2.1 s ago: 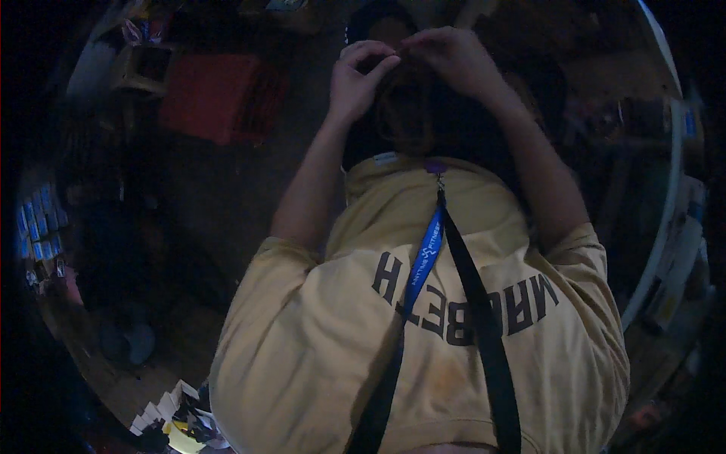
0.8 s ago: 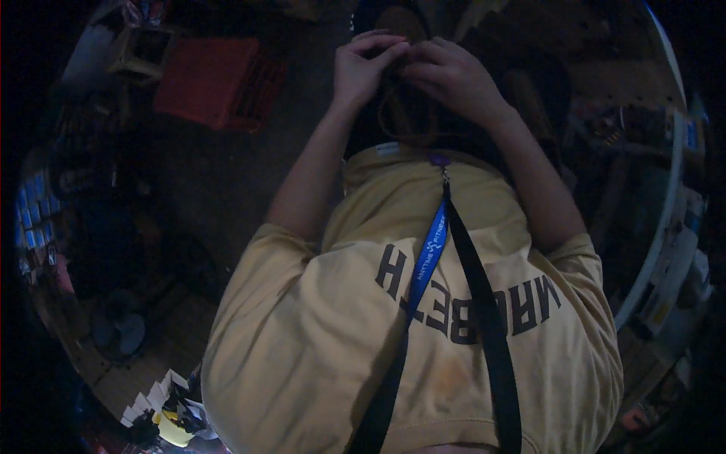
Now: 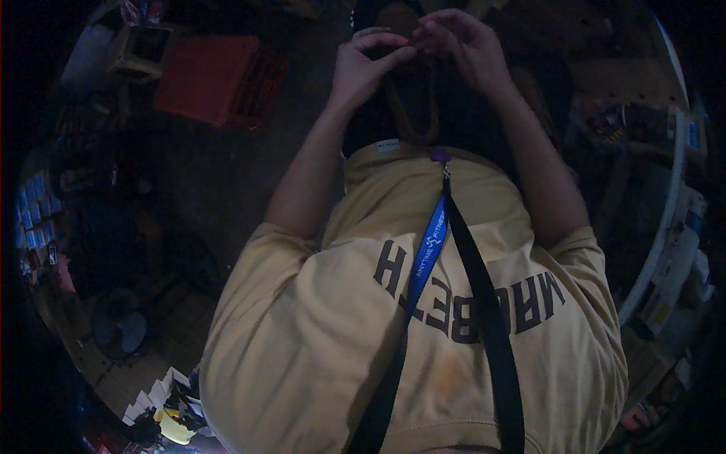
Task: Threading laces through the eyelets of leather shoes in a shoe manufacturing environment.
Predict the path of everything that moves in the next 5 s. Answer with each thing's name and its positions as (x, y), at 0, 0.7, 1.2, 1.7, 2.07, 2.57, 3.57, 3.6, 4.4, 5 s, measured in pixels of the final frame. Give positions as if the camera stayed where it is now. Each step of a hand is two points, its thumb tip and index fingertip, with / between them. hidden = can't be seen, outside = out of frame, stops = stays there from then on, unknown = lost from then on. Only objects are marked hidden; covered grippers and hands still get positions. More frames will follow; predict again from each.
brown shoelace: (416, 48) (430, 44) (414, 51) (465, 56) (483, 63) (494, 59) (425, 48) stops
right hand: (431, 23)/(424, 20) (484, 21)/(480, 20) (418, 56)/(428, 48) (531, 71)/(529, 79) (578, 97)/(569, 93) (617, 117)/(593, 94) (430, 51)/(428, 47) (430, 50)/(429, 46) stops

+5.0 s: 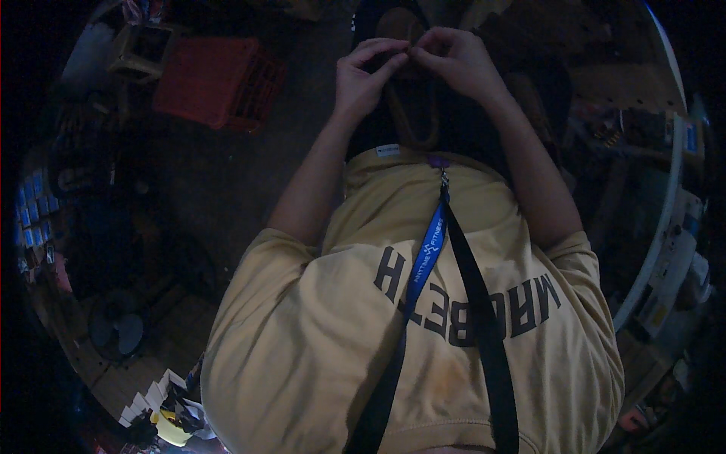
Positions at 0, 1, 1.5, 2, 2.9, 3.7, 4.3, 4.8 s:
brown shoelace: (410, 49) (387, 44) (338, 41) (325, 43) (392, 48) (415, 51) (413, 55) (406, 49)
left hand: (404, 59)/(403, 45) (386, 45)/(374, 35) (264, 56)/(257, 55) (242, 60)/(233, 58) (381, 55)/(383, 45) (409, 58)/(410, 43) (405, 62)/(408, 53) (399, 53)/(402, 42)
right hand: (413, 51)/(421, 49) (403, 55)/(401, 38) (403, 54)/(403, 38) (405, 57)/(402, 30) (406, 55)/(403, 42) (423, 48)/(418, 31) (417, 38)/(413, 29) (414, 59)/(415, 38)

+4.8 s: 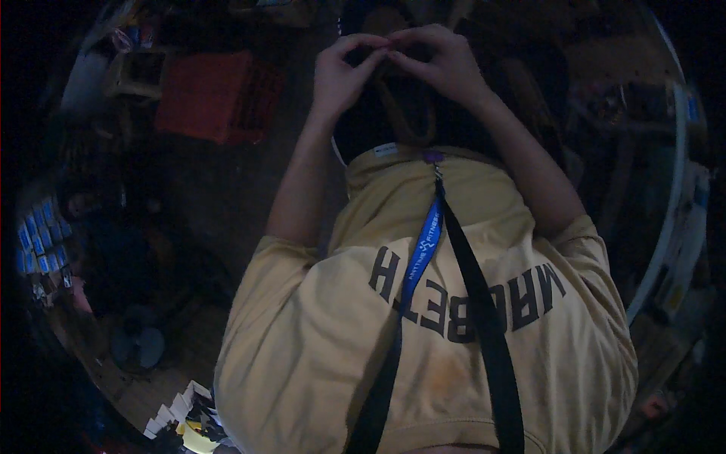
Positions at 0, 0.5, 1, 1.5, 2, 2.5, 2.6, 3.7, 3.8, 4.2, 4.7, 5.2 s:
brown leather shoe: (400, 77) (399, 76) (410, 83) (401, 75) (397, 74) (399, 71) (401, 71) (364, 79) (366, 78) (385, 82) (416, 81) (416, 81)
brown leather shoe: (529, 99) (529, 99) (529, 99) (529, 99) (529, 99) (529, 99) (529, 99) (529, 99) (529, 99) (512, 116) (516, 118) (503, 126)
brown shoelace: (388, 48) (386, 51) (404, 46) (397, 37) (396, 39) (405, 48) (407, 48) (369, 62) stops
brown shoelace: hidden hidden hidden hidden hidden hidden hidden hidden hidden hidden (512, 107) (491, 117)
left hand: (383, 52)/(384, 42) (373, 59)/(375, 51) (394, 54)/(395, 44) (390, 54)/(391, 44) (392, 62)/(385, 45) (394, 59)/(395, 43) (395, 59)/(394, 45) (374, 69)/(364, 35) (372, 74)/(357, 35) (361, 85)/(365, 47) (422, 80)/(431, 55) (489, 118)/(469, 109)
right hand: (397, 57)/(396, 36) (395, 56)/(397, 43) (408, 41)/(404, 25) (398, 30)/(400, 12) (404, 32)/(403, 14) (408, 56)/(408, 46) (407, 55)/(407, 47) (501, 80)/(504, 66) (513, 80)/(518, 65) (523, 104)/(537, 80) (529, 134)/(537, 119) (510, 130)/(518, 129)

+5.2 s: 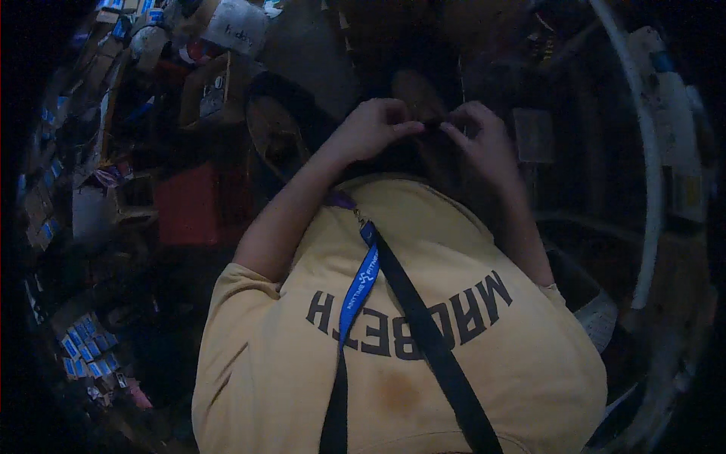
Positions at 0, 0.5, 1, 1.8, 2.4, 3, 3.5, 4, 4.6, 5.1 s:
brown leather shoe: (431, 126) (423, 129) (423, 129) (447, 111) (469, 93) (455, 82) (452, 127) (450, 140) stops
brown shoelace: (432, 120) (422, 117) (430, 108) (445, 95) (474, 89) (457, 77) (448, 101) (450, 111) stops
left hand: (421, 124)/(404, 125) (382, 105)/(393, 108) (325, 91)/(319, 87) (429, 110)/(425, 98) (453, 117)/(443, 102) (428, 95)/(421, 84) (430, 99)/(423, 92) (430, 114)/(430, 104) (422, 113)/(431, 105) (428, 109)/(427, 103)
right hand: (447, 125)/(457, 119) (472, 108)/(460, 99) (536, 116)/(543, 118) (454, 107)/(454, 85) (478, 94)/(506, 82) (459, 95)/(521, 76) (455, 117)/(466, 93) (476, 124)/(470, 111) (476, 127)/(468, 119) (467, 118)/(469, 111)

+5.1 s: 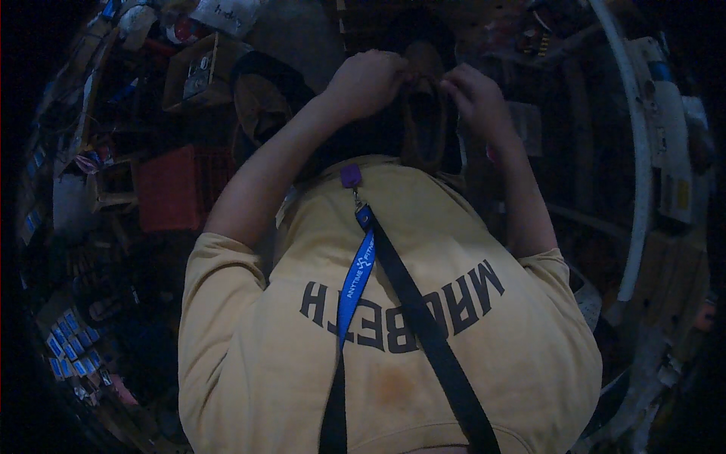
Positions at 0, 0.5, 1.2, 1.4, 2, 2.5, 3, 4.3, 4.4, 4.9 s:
brown leather shoe: (424, 102) (424, 102) (424, 102) (424, 102) (431, 105) (430, 104) (433, 87) (429, 96) stops
brown shoelace: (424, 79) (421, 81) (428, 75) (424, 78) (439, 80) (446, 74) (390, 66) (425, 62) (432, 59) (431, 50)
left hand: (405, 76)/(404, 71) (388, 95)/(390, 78) (414, 81)/(419, 72) (395, 60)/(397, 56) (424, 80)/(421, 75) (426, 79)/(422, 77) (426, 77)/(420, 74) (427, 69)/(421, 64) (425, 65)/(421, 59) (424, 53)/(424, 49)
right hand: (444, 86)/(446, 79) (448, 87)/(451, 81) (450, 61)/(438, 66) (456, 61)/(442, 67) (507, 65)/(500, 59) (462, 87)/(463, 73) (299, 178)/(269, 162) (433, 72)/(437, 67) (435, 63)/(434, 60) (439, 51)/(436, 49)

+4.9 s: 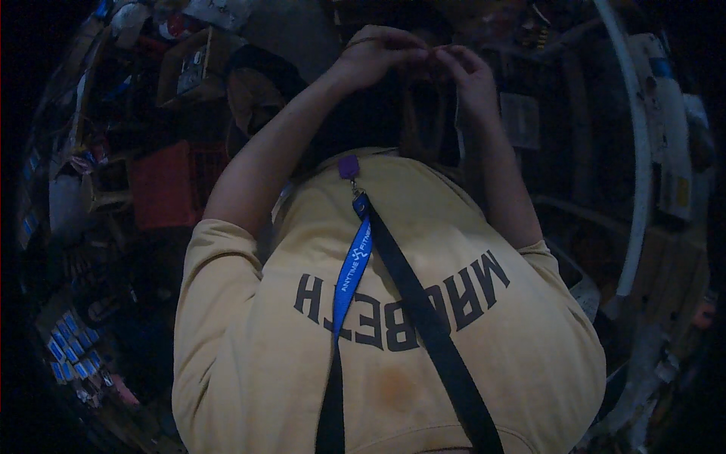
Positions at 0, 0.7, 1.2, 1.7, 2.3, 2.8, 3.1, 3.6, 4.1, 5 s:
brown leather shoe: (423, 95) (420, 95) (421, 94) (422, 96) (421, 99) (422, 100) (422, 99) (423, 102) (436, 104) (427, 106)
brown shoelace: (430, 52) (429, 49) (438, 48) (438, 57) (436, 69) (437, 70) (438, 67) (455, 72) (452, 72) (463, 84)
left hand: (423, 55)/(423, 51) (417, 46)/(419, 46) (378, 13)/(382, 3) (427, 58)/(426, 41) (428, 67)/(424, 59) (423, 73)/(429, 63) (425, 74)/(430, 66) (430, 75)/(424, 66) (442, 80)/(437, 68) (433, 78)/(423, 68)
right hand: (438, 53)/(435, 51) (438, 56)/(437, 52) (429, 65)/(436, 61) (429, 63)/(437, 59) (438, 70)/(444, 67) (439, 75)/(444, 71) (444, 77)/(443, 68) (469, 95)/(476, 89) (453, 87)/(459, 80) (487, 111)/(497, 100)

